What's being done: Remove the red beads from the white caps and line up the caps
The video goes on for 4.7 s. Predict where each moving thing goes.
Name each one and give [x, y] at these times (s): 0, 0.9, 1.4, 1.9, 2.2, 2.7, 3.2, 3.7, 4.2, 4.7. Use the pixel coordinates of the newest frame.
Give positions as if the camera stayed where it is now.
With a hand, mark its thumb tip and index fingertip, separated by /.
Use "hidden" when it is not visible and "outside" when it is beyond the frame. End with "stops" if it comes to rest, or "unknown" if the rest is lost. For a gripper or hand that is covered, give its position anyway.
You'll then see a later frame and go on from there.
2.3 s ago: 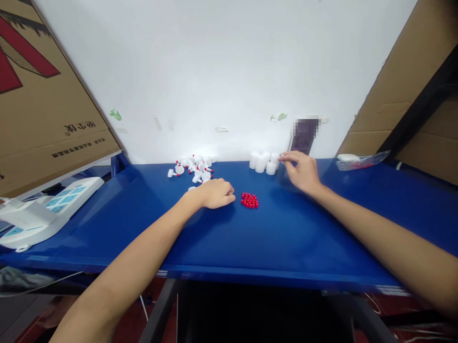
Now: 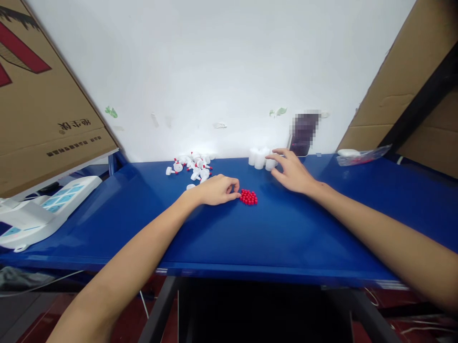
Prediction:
white nozzle cap: hidden [204, 182] [218, 185] [234, 171] [245, 176] [248, 174] [238, 170] [233, 173] stops
small red bead: hidden [212, 185] [223, 185] [242, 169] [252, 175] [255, 175] [258, 187] [260, 196] stops
left hand: [240, 197]/[235, 196] [210, 183]/[205, 179] [222, 187]/[218, 186] [238, 173]/[239, 172] [247, 180]/[247, 179] [247, 182]/[247, 185] [236, 172]/[242, 170] [232, 175]/[237, 173] stops
right hand: [274, 169]/[264, 159] [270, 173]/[265, 176] [273, 173]/[282, 180] [260, 176]/[270, 184] [250, 179]/[254, 182] [253, 181]/[260, 185] [265, 165]/[274, 177] [264, 198]/[269, 197] [264, 198]/[267, 199] [262, 197]/[262, 199]

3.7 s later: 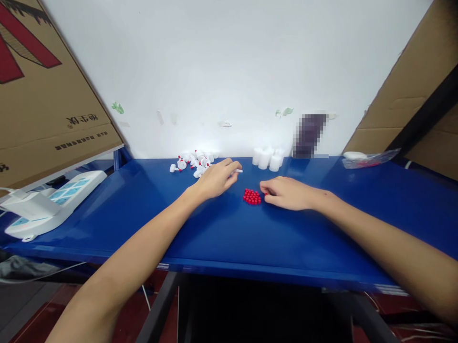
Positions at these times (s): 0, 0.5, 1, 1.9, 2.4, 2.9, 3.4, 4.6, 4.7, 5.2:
white nozzle cap: [237, 171] [238, 172] [237, 173] [244, 176] [246, 176] [263, 163] [281, 154] hidden hidden hidden
left hand: [235, 174]/[241, 172] [236, 175]/[241, 174] [237, 175]/[241, 174] [248, 179]/[250, 173] [252, 179]/[253, 171] [252, 178]/[256, 152] [249, 177]/[254, 167] [249, 174]/[262, 164] [253, 176]/[264, 159] [255, 170]/[251, 185]
right hand: [267, 198]/[272, 197] [268, 198]/[271, 199] [265, 197]/[266, 199] [263, 182]/[256, 179] [261, 180]/[247, 175] [269, 166]/[265, 165] [288, 152]/[282, 150] [249, 177]/[251, 189] [248, 175]/[247, 186] [254, 174]/[261, 183]

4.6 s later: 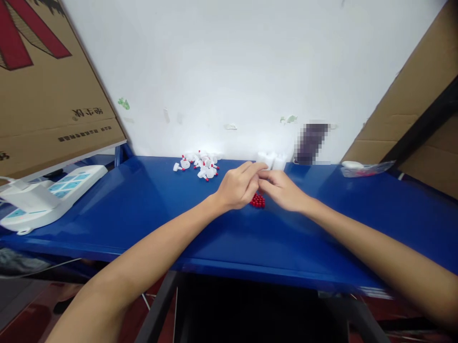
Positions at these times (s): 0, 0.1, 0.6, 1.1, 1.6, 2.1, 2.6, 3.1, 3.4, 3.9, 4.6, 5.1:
white nozzle cap: hidden hidden [256, 182] [257, 179] [246, 180] [246, 182] [245, 182] [244, 182] [244, 182] [244, 182] [252, 178] [268, 174]
small red bead: hidden hidden [259, 176] [259, 181] [259, 186] [258, 190] [257, 191] [257, 192] [258, 192] [259, 193] hidden hidden
left hand: [255, 177]/[267, 168] [259, 179]/[269, 163] [261, 173]/[255, 188] [259, 175]/[249, 190] [245, 178]/[245, 183] [246, 180]/[245, 187] [247, 181]/[245, 187] [248, 182]/[244, 186] [249, 182]/[244, 187] [250, 182]/[244, 187] [251, 177]/[254, 180] [203, 152]/[203, 162]
right hand: [254, 179]/[255, 191] [253, 178]/[252, 188] [259, 176]/[265, 186] [259, 178]/[268, 190] [261, 179]/[264, 184] [262, 191]/[260, 192] [262, 190]/[258, 193] [259, 191]/[257, 195] [261, 191]/[257, 195] [265, 192]/[257, 195] [252, 182]/[253, 187] [273, 173]/[274, 174]

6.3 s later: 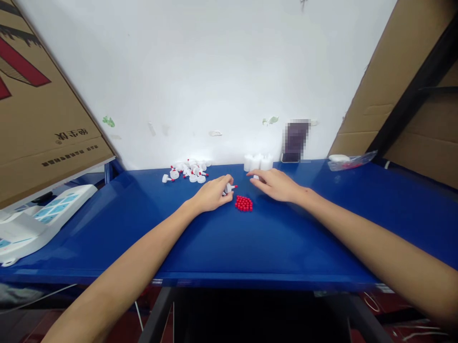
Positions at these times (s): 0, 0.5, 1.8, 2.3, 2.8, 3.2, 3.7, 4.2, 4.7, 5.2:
white nozzle cap: [228, 189] [235, 184] [230, 184] [230, 184] [230, 185] [230, 184] [230, 185] [235, 187] [240, 176] [259, 175]
small red bead: [236, 186] [242, 181] [252, 191] [250, 194] [251, 197] [249, 196] [249, 198] hidden hidden hidden
left hand: [232, 193]/[233, 187] [239, 188]/[242, 183] [235, 188]/[237, 185] [235, 189]/[237, 185] [235, 189]/[237, 185] [235, 189]/[237, 185] [235, 189]/[237, 186] [242, 192]/[245, 178] [241, 188]/[242, 168] [229, 178]/[222, 191]
right hand: [254, 179]/[249, 176] [238, 185]/[247, 188] [251, 191]/[256, 194] [251, 193]/[261, 198] [255, 196]/[259, 197] [255, 197]/[254, 198] [254, 190]/[248, 194] [243, 182]/[248, 190] [248, 174]/[251, 182] [266, 170]/[267, 176]

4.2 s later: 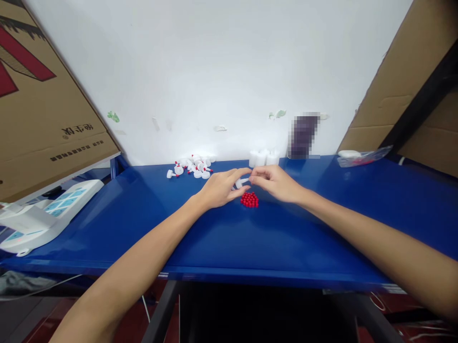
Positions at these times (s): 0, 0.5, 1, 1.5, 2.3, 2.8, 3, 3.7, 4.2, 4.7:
white nozzle cap: [240, 183] [245, 172] [264, 171] [264, 171] hidden hidden hidden [263, 170] stops
left hand: [247, 188]/[250, 174] [246, 183]/[247, 163] [234, 174]/[226, 187] [233, 174]/[228, 185] [246, 187]/[248, 183] [249, 187]/[243, 189] [247, 185]/[246, 187] [238, 181]/[240, 180] stops
right hand: [249, 178]/[254, 186] [253, 169]/[256, 178] [272, 165]/[272, 172] [267, 163]/[268, 170] [250, 175]/[258, 189] [244, 181]/[252, 187] [247, 179]/[255, 186] [257, 188]/[258, 187] [257, 191]/[256, 191] [259, 191]/[256, 192]

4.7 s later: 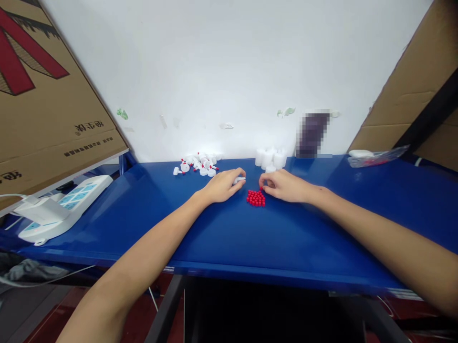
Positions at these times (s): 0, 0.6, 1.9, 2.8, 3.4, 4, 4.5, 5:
white nozzle cap: [239, 179] [239, 179] [251, 179] [271, 170] [269, 169] hidden hidden hidden
white nozzle cap: hidden hidden hidden [229, 177] [229, 178] [241, 173] [248, 176] [240, 171]
small red bead: hidden hidden hidden hidden hidden [246, 177] [256, 175] hidden
left hand: [245, 182]/[246, 179] [245, 182]/[246, 180] [256, 183]/[254, 171] [234, 178]/[237, 175] [234, 178]/[235, 169] [244, 178]/[246, 163] [249, 180]/[256, 169] [240, 175]/[248, 174]
right hand: [266, 189]/[262, 191] [260, 189]/[258, 193] [257, 174]/[269, 185] [280, 160]/[282, 170] [275, 161]/[277, 169] [258, 170]/[267, 191] [252, 176]/[259, 185] [256, 177]/[263, 187]

